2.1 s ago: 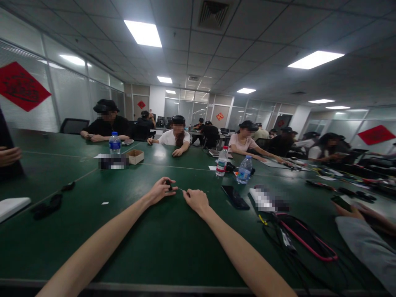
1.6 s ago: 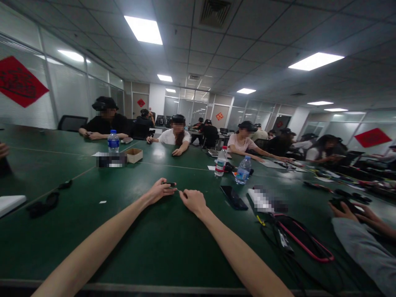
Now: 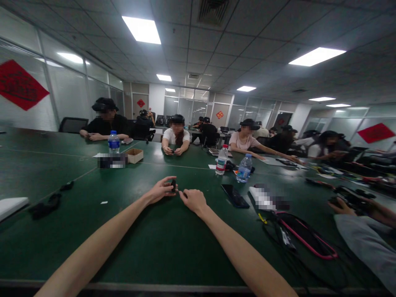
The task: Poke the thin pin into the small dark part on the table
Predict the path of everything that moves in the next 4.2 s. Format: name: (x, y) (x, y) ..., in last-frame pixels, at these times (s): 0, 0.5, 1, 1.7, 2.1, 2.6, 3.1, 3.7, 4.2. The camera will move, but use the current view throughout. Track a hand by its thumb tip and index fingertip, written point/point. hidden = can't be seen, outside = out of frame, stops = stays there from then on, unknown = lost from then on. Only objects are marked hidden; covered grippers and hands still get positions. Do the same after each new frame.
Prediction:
thin metal pin tool: (179, 191) (179, 190) (179, 191) (179, 191) (180, 191) (179, 191) (178, 190) (178, 188) (194, 183)
right hand: (181, 192)/(185, 195) (181, 192)/(186, 196) (181, 193)/(186, 195) (181, 192)/(186, 195) (182, 191)/(186, 195) (181, 192)/(186, 194) (179, 192)/(184, 193) (179, 190)/(184, 193) (195, 184)/(196, 189)

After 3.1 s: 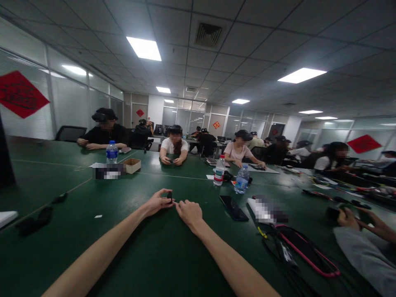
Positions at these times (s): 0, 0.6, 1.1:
thin metal pin tool: (175, 202) (175, 201) (191, 195)
right hand: (176, 204)/(181, 206) (176, 203)/(181, 205) (192, 195)/(194, 201)

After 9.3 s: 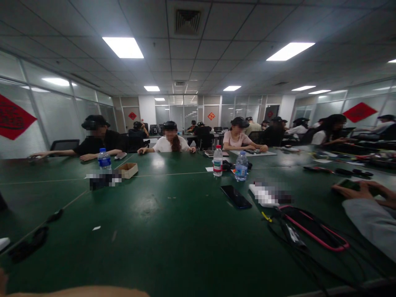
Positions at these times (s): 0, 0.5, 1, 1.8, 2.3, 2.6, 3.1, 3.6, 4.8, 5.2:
small dark plastic part: hidden hidden (102, 212) (170, 194) (170, 194) (170, 193) (170, 195) stops
thin metal pin tool: hidden hidden (129, 202) (179, 196) (177, 200) (177, 200) (177, 201) (177, 203) (178, 198) (178, 197)

